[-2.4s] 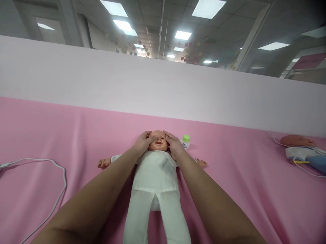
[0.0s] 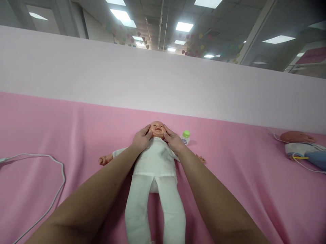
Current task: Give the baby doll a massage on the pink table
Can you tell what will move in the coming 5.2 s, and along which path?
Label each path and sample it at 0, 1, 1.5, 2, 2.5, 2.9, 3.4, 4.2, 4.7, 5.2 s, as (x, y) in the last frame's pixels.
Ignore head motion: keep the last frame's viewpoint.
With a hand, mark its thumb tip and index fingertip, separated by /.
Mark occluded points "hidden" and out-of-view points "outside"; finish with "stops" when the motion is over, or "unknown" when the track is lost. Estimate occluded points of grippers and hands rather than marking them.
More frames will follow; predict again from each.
left hand: (151, 131)/(149, 125) (152, 129)/(151, 125) (157, 134)/(150, 125) (150, 128)/(149, 125) (156, 133)/(150, 124) (149, 128)/(149, 125) (157, 134)/(150, 125) (152, 130)/(150, 125) (157, 135)/(152, 125) (152, 130)/(150, 125)
right hand: (163, 130)/(162, 124) (165, 129)/(162, 125) (158, 133)/(162, 125) (165, 129)/(162, 125) (159, 133)/(162, 125) (165, 128)/(162, 124) (158, 134)/(162, 125) (161, 132)/(162, 125) (158, 135)/(164, 125) (163, 130)/(164, 125)

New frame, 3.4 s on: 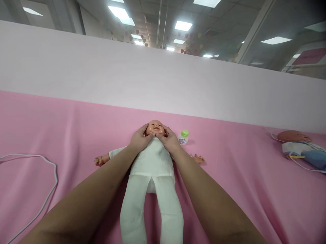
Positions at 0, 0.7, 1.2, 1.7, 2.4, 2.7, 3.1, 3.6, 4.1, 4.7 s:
left hand: (155, 134)/(148, 124) (150, 129)/(148, 124) (155, 135)/(150, 125) (149, 129)/(148, 124) (156, 134)/(149, 124) (151, 133)/(147, 124) (153, 133)/(147, 124) (153, 134)/(147, 125) (151, 130)/(147, 125) (153, 135)/(147, 125)

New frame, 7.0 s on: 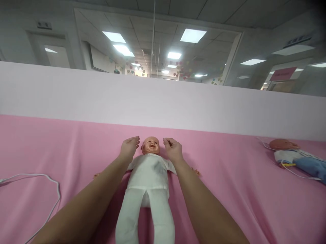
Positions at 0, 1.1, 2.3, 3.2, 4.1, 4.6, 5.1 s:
left hand: (141, 138)/(142, 139) (174, 141)/(177, 149) (125, 147)/(142, 148) (127, 147)/(145, 149) (129, 147)/(146, 149) (134, 147)/(149, 150) (141, 153)/(147, 151)
right hand: (163, 140)/(162, 140) (178, 154)/(177, 144) (124, 211)/(125, 174) (124, 218)/(129, 167) (124, 226)/(130, 169) (142, 184)/(147, 159) (142, 204)/(140, 174)

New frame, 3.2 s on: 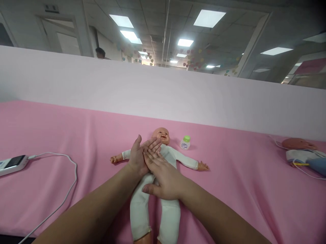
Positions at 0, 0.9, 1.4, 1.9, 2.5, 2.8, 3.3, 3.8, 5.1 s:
left hand: (139, 135)/(156, 137) (141, 135)/(156, 138) (146, 135)/(159, 139) (152, 141)/(156, 140) (166, 162)/(168, 153) (176, 177)/(183, 174) (160, 153)/(161, 147) (154, 149)/(154, 144) (173, 176)/(178, 165)
right hand: (139, 193)/(142, 153) (140, 199)/(143, 154) (153, 168)/(156, 147) (154, 184)/(150, 160) (171, 156)/(170, 150) (172, 159)/(170, 150) (171, 160)/(169, 151) (157, 179)/(146, 174) (170, 159)/(172, 150)

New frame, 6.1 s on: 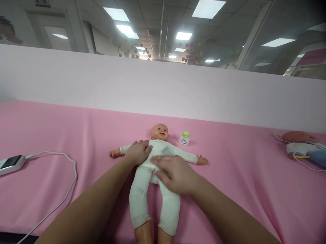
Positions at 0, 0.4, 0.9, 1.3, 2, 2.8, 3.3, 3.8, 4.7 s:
left hand: (152, 146)/(150, 144) (152, 147)/(150, 144) (152, 147)/(150, 143) (165, 164)/(171, 156) (162, 152)/(159, 142) (153, 148)/(152, 142) (153, 148)/(152, 141) (141, 151)/(141, 144) (124, 151)/(117, 150)
right hand: (157, 172)/(150, 160) (153, 168)/(152, 151) (169, 152)/(171, 146) (169, 152)/(172, 146) (168, 154)/(170, 145) (155, 167)/(151, 156) (166, 152)/(171, 147) (180, 156)/(184, 151) (198, 163)/(199, 161)

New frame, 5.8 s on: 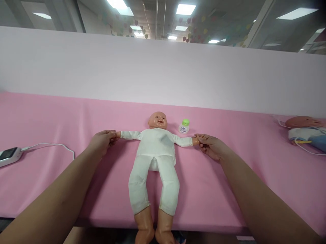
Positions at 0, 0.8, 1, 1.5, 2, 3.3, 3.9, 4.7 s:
right hand: (198, 140)/(196, 136) (199, 137)/(197, 137) (200, 140)/(197, 136) (199, 137)/(197, 140) (199, 140)/(195, 138) (198, 144)/(196, 138) (197, 138)/(196, 139) (197, 137)/(200, 143)

